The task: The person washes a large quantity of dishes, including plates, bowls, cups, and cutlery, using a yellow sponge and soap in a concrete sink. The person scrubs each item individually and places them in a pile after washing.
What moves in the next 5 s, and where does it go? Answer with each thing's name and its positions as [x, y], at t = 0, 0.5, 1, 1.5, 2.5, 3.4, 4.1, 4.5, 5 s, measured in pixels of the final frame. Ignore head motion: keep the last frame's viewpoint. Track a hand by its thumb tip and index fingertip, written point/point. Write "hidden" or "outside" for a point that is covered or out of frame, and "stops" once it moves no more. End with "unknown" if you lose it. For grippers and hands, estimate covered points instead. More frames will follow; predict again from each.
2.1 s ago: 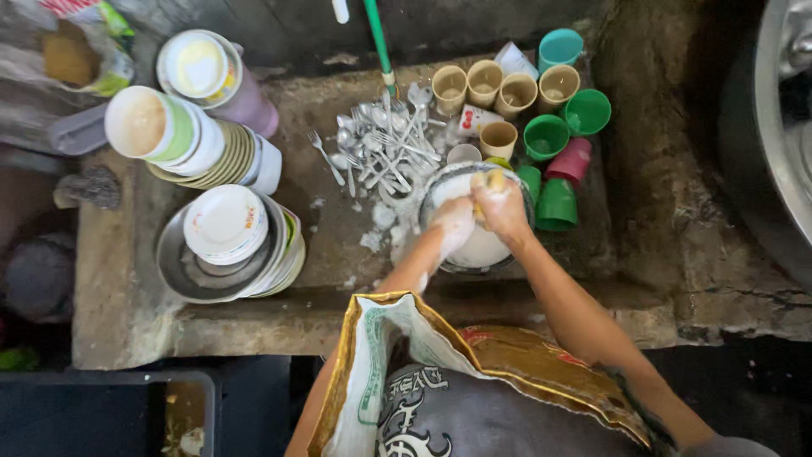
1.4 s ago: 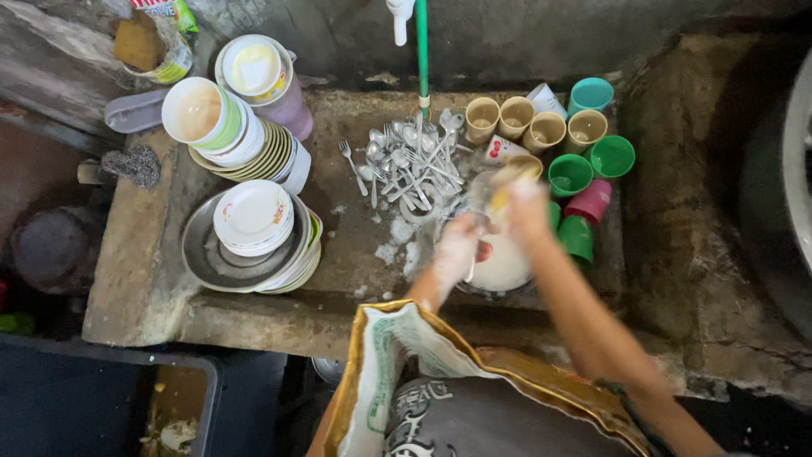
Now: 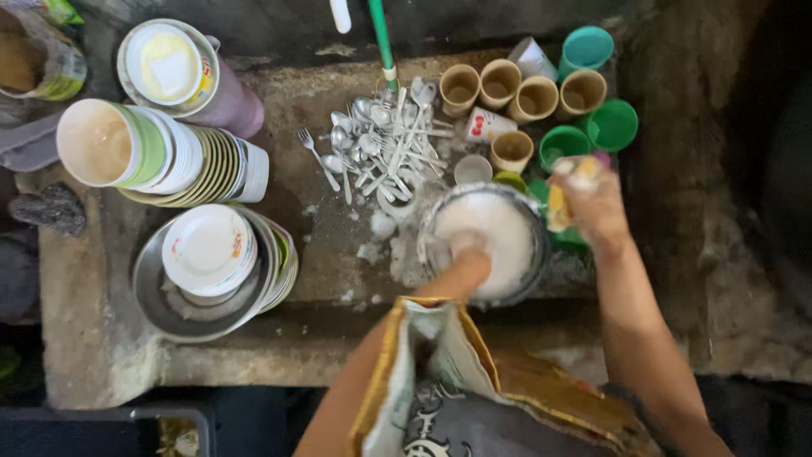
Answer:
yellow sponge: [562, 199] [499, 176] [461, 194] [480, 235] [552, 211] [464, 232] [456, 180] [442, 202] [500, 209]
metal utensil: hidden [484, 215] [453, 218] hidden hidden hidden hidden hidden hidden
handful of metal spoons: hidden hidden hidden hidden hidden [443, 259] [448, 225] [440, 249] [462, 254]
left hand: [488, 231]/[480, 236] [478, 227]/[481, 241] [458, 225]/[452, 226] [472, 235]/[475, 216] [465, 268]/[462, 269] [453, 231]/[456, 231] [440, 230]/[447, 236] [443, 231]/[449, 234] [462, 256]/[464, 259]
right hand: [553, 170]/[555, 167] [501, 163]/[506, 163] [484, 163]/[483, 167] [466, 244]/[461, 230] [535, 215]/[540, 200] [465, 216]/[465, 202] [461, 166]/[463, 152] [442, 200]/[439, 175] [483, 186]/[474, 197]

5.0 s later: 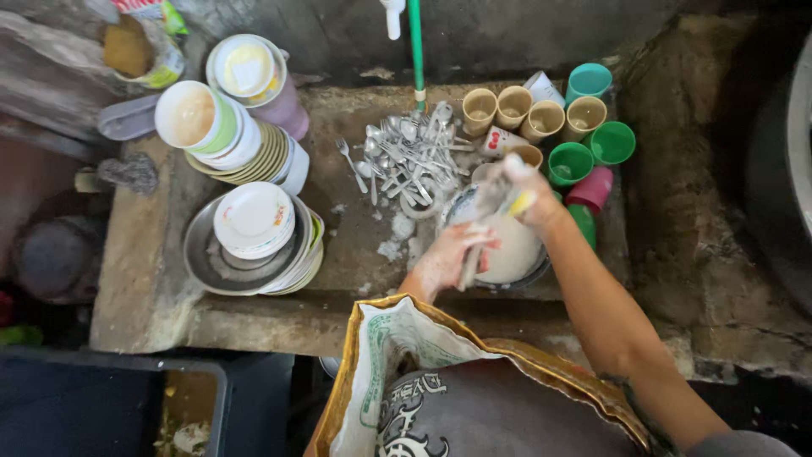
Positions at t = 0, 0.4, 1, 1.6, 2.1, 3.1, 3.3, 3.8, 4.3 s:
yellow sponge: [520, 198] [501, 198] [475, 197] [485, 204] [494, 212] [552, 172] [552, 186] [481, 208] [479, 195]
handful of metal spoons: [482, 231] [443, 223] [458, 196] [461, 202] [487, 178] hidden hidden hidden hidden
left hand: [483, 233]/[484, 236] [452, 237]/[450, 230] [459, 215]/[457, 210] [465, 213]/[475, 214] [483, 207]/[494, 215] [497, 252]/[495, 255] [489, 207]/[489, 208] [461, 193]/[462, 188] [454, 234]/[450, 235]
right hand: [505, 176]/[497, 186] [484, 219]/[487, 216] [477, 180]/[472, 178] [462, 174]/[465, 167] [487, 197]/[474, 192] [533, 180]/[535, 169] [544, 205]/[537, 179] [473, 224]/[469, 209] [479, 210]/[474, 195]

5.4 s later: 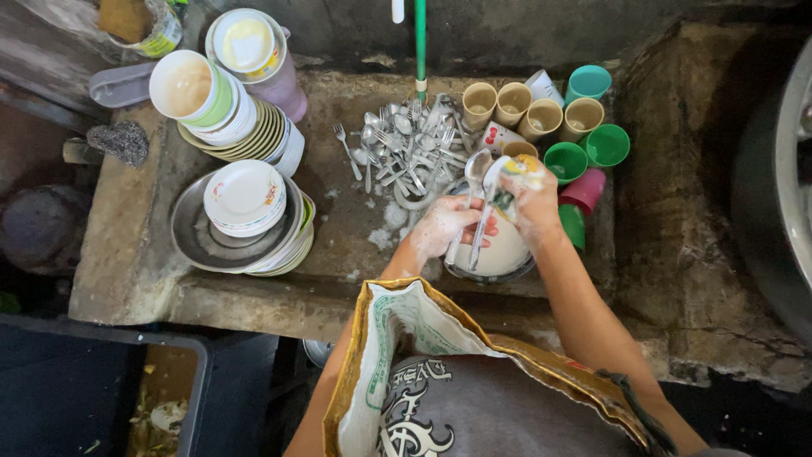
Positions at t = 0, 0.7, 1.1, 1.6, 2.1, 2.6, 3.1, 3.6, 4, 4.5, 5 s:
yellow sponge: [514, 178] [497, 169] [468, 203] [462, 147] [500, 145] [501, 153] [501, 161] [493, 165] [460, 142] [497, 152] [492, 143]
pair of metal spoons: [475, 203] [470, 195] [459, 172] [436, 171] [466, 192] [468, 183] [474, 191] [447, 164] [452, 133] hidden hidden
left hand: [480, 215]/[490, 214] [478, 211]/[478, 213] [459, 201]/[464, 210] [447, 197]/[454, 200] [470, 204]/[483, 204] [464, 204]/[467, 206] [458, 214]/[462, 207] [456, 192]/[462, 197] [437, 194]/[439, 187] [475, 229]/[480, 220] [486, 231]/[481, 224]
right hand: [499, 179]/[508, 161] [489, 166]/[501, 161] [484, 184]/[481, 180] [460, 157]/[467, 132] [481, 158]/[485, 145] [480, 164]/[486, 148] [501, 162]/[504, 146] [490, 153]/[476, 138] [452, 159]/[451, 155] [478, 154]/[483, 148] [478, 158]/[476, 149]

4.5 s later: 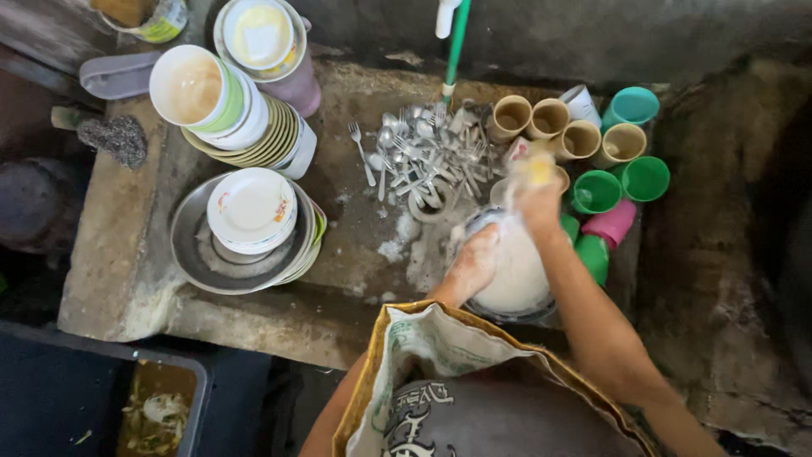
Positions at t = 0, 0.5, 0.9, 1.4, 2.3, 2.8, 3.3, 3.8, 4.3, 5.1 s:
yellow sponge: [537, 171] [531, 161] [552, 179] [554, 235] [544, 181] [526, 166] [532, 182] [533, 202] [479, 191] hidden
metal spoon: hidden hidden hidden hidden [502, 209] [501, 211] [489, 202] [483, 209] [475, 177] hidden
metal fork: hidden hidden hidden hidden hidden hidden [399, 211] [376, 204] [376, 204] [387, 190]
left hand: [503, 249]/[509, 240] [511, 248]/[506, 239] [501, 265]/[495, 262] [526, 222]/[531, 222] [488, 226]/[496, 228] [481, 217]/[492, 215] [466, 196]/[475, 193] [472, 214]/[477, 226] [458, 226]/[462, 231] [409, 209]/[397, 209]
right hand: [516, 172]/[521, 165] [514, 175]/[513, 165] [535, 191]/[536, 175] [546, 251]/[535, 225] [526, 191]/[534, 169] [504, 178]/[504, 166] [525, 186]/[519, 175] [532, 182]/[523, 182] [462, 202]/[455, 194] [514, 279]/[528, 260]

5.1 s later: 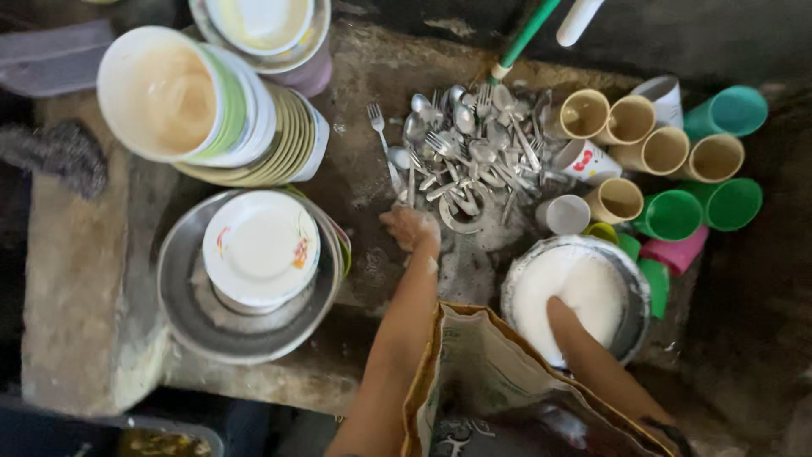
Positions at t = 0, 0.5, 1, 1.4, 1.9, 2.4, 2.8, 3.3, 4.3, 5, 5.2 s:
yellow sponge: hidden hidden hidden hidden hidden hidden hidden hidden hidden [490, 285] [510, 279]
pile of metal cutlery: [473, 146] [473, 146] [501, 127] [529, 145] [498, 154] stops
metal fork: [401, 201] [385, 160] hidden hidden hidden hidden hidden hidden hidden hidden hidden
stack of small white plates: [260, 250] [260, 250] [260, 250] [260, 250] [260, 250] [260, 250] [260, 250] [255, 248] [440, 296] [473, 393] [473, 393]
left hand: [419, 212]/[405, 211] [403, 181]/[392, 167] [468, 130]/[440, 141] [515, 141]/[503, 151] [484, 179]/[478, 174] [483, 223]/[478, 213] [448, 227]/[437, 219] [272, 226]/[223, 249] [413, 260]/[403, 258] [483, 247]/[506, 246] [493, 260]/[502, 242]
right hand: [528, 291]/[543, 268] [526, 304]/[540, 286] [502, 323]/[512, 306] [513, 341]/[522, 325] [524, 327]/[534, 310] [524, 314]/[531, 296] [505, 287]/[505, 265] [518, 269]/[526, 250] [531, 270]/[541, 252] [502, 288]/[512, 255] [511, 281]/[526, 250]

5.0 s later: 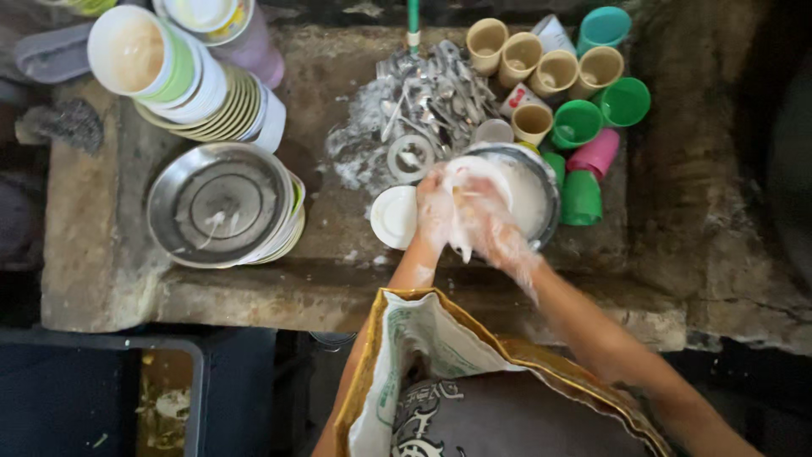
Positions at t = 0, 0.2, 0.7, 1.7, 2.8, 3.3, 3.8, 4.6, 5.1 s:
yellow sponge: [458, 203] [474, 194] [524, 163] [512, 164] hidden [490, 165] [500, 162] [514, 157] [457, 205]
small white floral plate: [480, 193] [485, 197] [489, 194] [490, 197] [476, 175] [468, 202] [374, 158] [366, 169] [366, 169]
small white plate: hidden hidden hidden hidden hidden hidden hidden [489, 202] [472, 189]
left hand: [445, 171]/[465, 167] [460, 186]/[466, 171] [448, 169]/[445, 180] [478, 183]/[473, 182] [442, 164]/[450, 171] [450, 176]/[460, 176] [371, 164]/[375, 159] [485, 172]/[489, 163] [442, 160]/[450, 147]
right hand: [469, 205]/[470, 170] [477, 197]/[482, 164] [516, 178]/[529, 150] [493, 171]/[510, 151] [444, 213]/[451, 170] [469, 177]/[485, 152] [500, 207]/[501, 200] [502, 159]/[522, 143] [469, 224]/[461, 180]

